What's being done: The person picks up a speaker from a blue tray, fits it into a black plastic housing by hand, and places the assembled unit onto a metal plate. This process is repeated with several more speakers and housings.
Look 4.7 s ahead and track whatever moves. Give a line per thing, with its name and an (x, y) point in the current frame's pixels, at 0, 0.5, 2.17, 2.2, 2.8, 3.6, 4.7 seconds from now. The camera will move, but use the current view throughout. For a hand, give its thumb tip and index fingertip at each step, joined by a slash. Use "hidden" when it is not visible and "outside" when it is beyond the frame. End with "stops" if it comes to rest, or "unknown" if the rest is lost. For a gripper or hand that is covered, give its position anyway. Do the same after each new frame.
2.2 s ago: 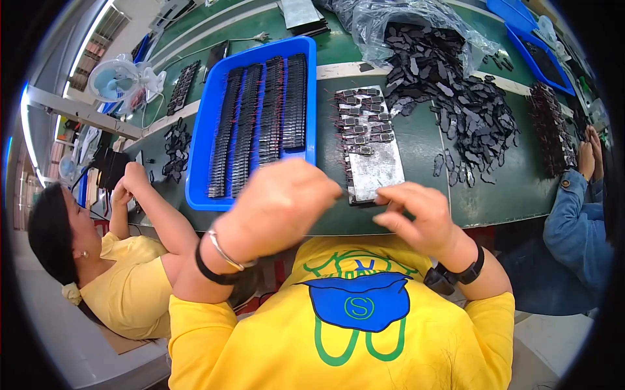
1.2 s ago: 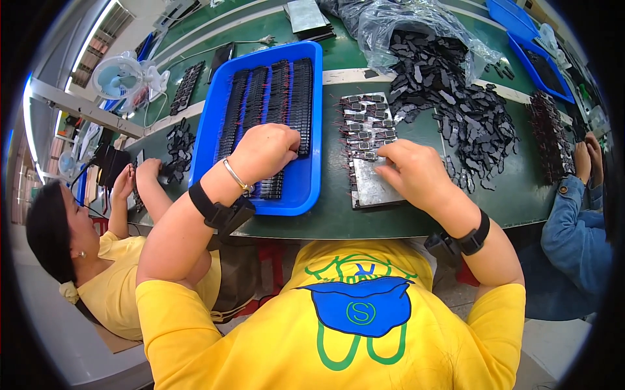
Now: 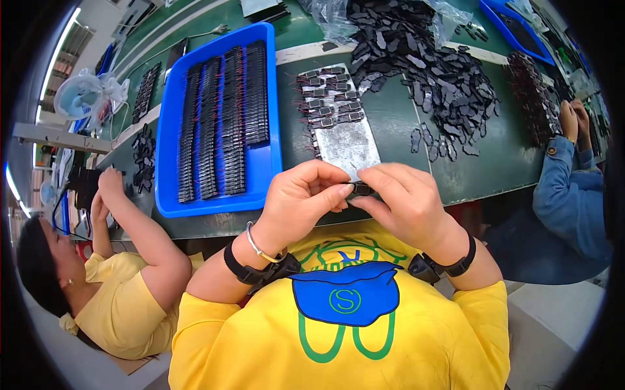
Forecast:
small wired speaker: (362, 188) (363, 192) (363, 197) (363, 197) (372, 226) (365, 230) (346, 221)
black plastic housing: (415, 140) (415, 140) (415, 140) (415, 140) (415, 140) (400, 141) (401, 146)
left hand: (346, 192)/(345, 176) (350, 191)/(348, 187) (352, 190)/(356, 189) (351, 190)/(356, 189) (345, 209)/(348, 213) (340, 215)/(344, 219) (324, 206)/(324, 210)
right hand: (362, 197)/(366, 179) (369, 205)/(373, 187) (377, 208)/(374, 195) (377, 208)/(374, 195) (378, 227)/(381, 204) (410, 145)/(406, 139) (402, 157)/(406, 143)

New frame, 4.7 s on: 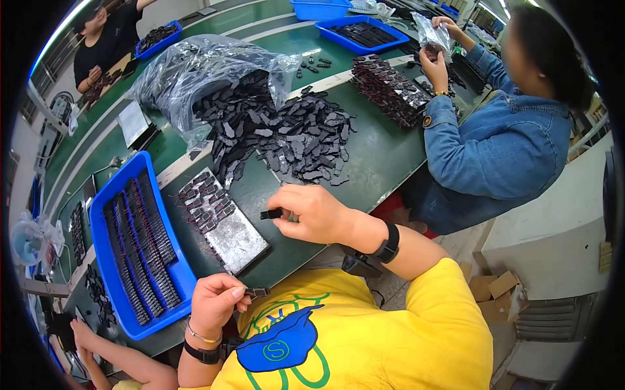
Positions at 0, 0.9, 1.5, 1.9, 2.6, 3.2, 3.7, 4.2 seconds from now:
small wired speaker: (259, 292) (266, 271) (267, 271) (268, 273) (268, 275) (265, 275) (261, 276) (256, 282)
black plastic housing: (271, 214) (263, 273) (262, 272) (263, 274) (261, 277) (259, 276) (255, 277) (253, 282)
left hand: (238, 288)/(241, 290) (253, 269)/(259, 271) (253, 269)/(261, 270) (252, 270)/(262, 271) (266, 284)/(263, 276) (267, 284)/(260, 274) (263, 285)/(257, 275) (251, 291)/(244, 284)
right hand: (278, 221)/(274, 210) (284, 272)/(270, 262) (284, 271)/(270, 262) (284, 274)/(271, 265) (283, 274)/(269, 266) (281, 273)/(268, 267) (277, 275)/(266, 268) (270, 290)/(257, 274)

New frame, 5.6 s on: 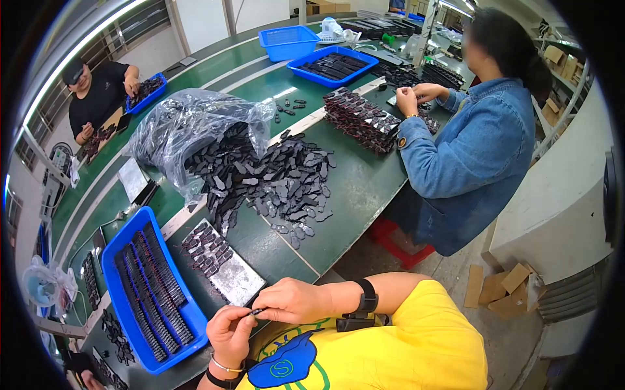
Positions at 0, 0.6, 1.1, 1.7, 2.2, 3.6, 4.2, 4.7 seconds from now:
small wired speaker: (256, 312) (254, 308) (256, 311) (262, 315) (259, 310) (189, 304) (186, 305) (184, 307)
black plastic housing: (257, 311) (255, 307) (257, 310) (262, 315) (259, 310) (190, 303) (187, 305) (185, 306)
small wired speaker: (226, 255) (226, 255) (226, 255) (226, 255) (226, 255) (226, 255) (226, 256) (237, 268)
left hand: (252, 316)/(248, 313) (252, 314)/(247, 309) (250, 317)/(246, 312) (259, 319)/(254, 315) (254, 317)/(252, 311) (184, 309)/(180, 306) (201, 313)/(192, 307) (253, 310)/(246, 301)
right hand: (262, 320)/(261, 312) (262, 315)/(261, 308) (263, 317)/(263, 309) (269, 318)/(265, 312) (270, 311)/(259, 305) (291, 279)/(283, 275) (239, 256)/(233, 245) (255, 268)/(249, 258)

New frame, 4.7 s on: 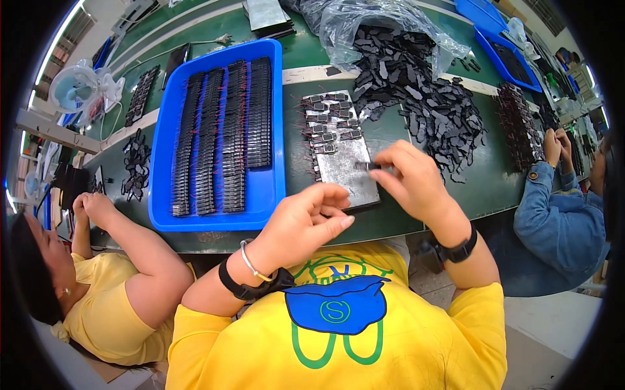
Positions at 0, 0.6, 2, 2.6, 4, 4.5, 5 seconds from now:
small wired speaker: (366, 166) (363, 214) (369, 219) (366, 222) (368, 241) (368, 239) (374, 227)
black plastic housing: hidden (421, 158) (421, 158) (421, 158) (396, 163) (393, 163) (389, 231)
left hand: (348, 221)/(347, 207) (351, 220)/(354, 207) (359, 216)/(360, 212) (352, 214)/(354, 222) (342, 230)/(344, 234) (341, 229)/(342, 233) (350, 219)/(350, 225)
right hand: (375, 177)/(378, 163) (368, 226)/(371, 210) (379, 228)/(373, 216) (377, 234)/(372, 221) (401, 170)/(400, 161) (397, 169)/(400, 157) (391, 235)/(392, 219)

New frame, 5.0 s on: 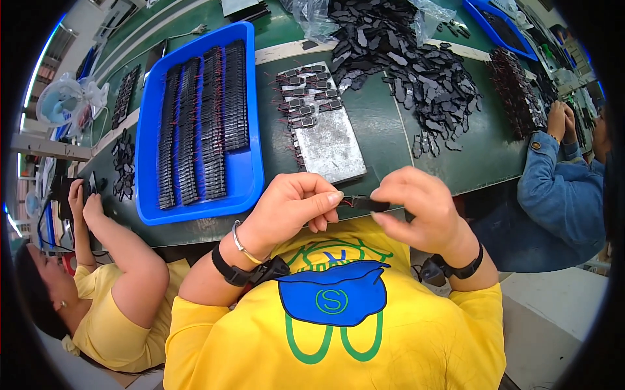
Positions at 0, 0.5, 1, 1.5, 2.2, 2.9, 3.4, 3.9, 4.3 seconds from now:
small wired speaker: (360, 202) (355, 205) (354, 208) (353, 211) (353, 216) (353, 220) (356, 222) stops
black plastic housing: (377, 205) (361, 205) (358, 209) (355, 211) (354, 215) (354, 219) (357, 221) stops
left hand: (335, 195)/(337, 202) (341, 197)/(346, 204) (338, 199)/(347, 205) (337, 207)/(346, 211) (343, 223)/(347, 218) (342, 227)/(341, 220) (338, 229)/(338, 222) (342, 235)/(344, 225) (347, 232)/(349, 223)
right hand: (382, 210)/(380, 192) (370, 213)/(370, 200) (371, 215)/(368, 200) (372, 217)/(368, 204) (374, 221)/(369, 210) (367, 226)/(367, 208) (363, 234)/(364, 214) (366, 231)/(368, 222) (361, 233)/(363, 221)

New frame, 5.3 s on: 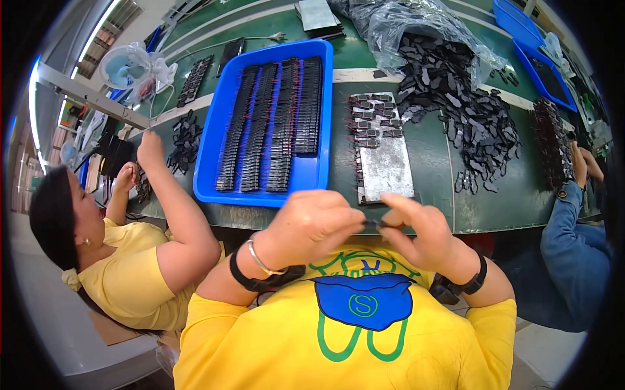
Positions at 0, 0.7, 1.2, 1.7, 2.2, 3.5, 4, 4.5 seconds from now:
small wired speaker: (370, 224) (304, 159) stops
black plastic housing: (371, 224) (306, 159) stops
small wired speaker: (370, 143) (370, 143) (373, 146) (395, 198) (401, 207) (394, 215) (397, 230) (398, 236)
left hand: (354, 225)/(354, 216) (296, 159)/(295, 156) (298, 158)/(301, 143) (381, 201)/(384, 191) (385, 208)/(391, 200) (385, 206)/(386, 215) (377, 217)/(377, 223) (379, 222)/(378, 229)
right hand: (387, 230)/(385, 215) (398, 178)/(396, 168) (378, 152)/(380, 143) (399, 210)/(404, 193) (398, 222)/(404, 203) (400, 228)/(403, 217) (447, 206)/(457, 190) (457, 186)/(461, 175)

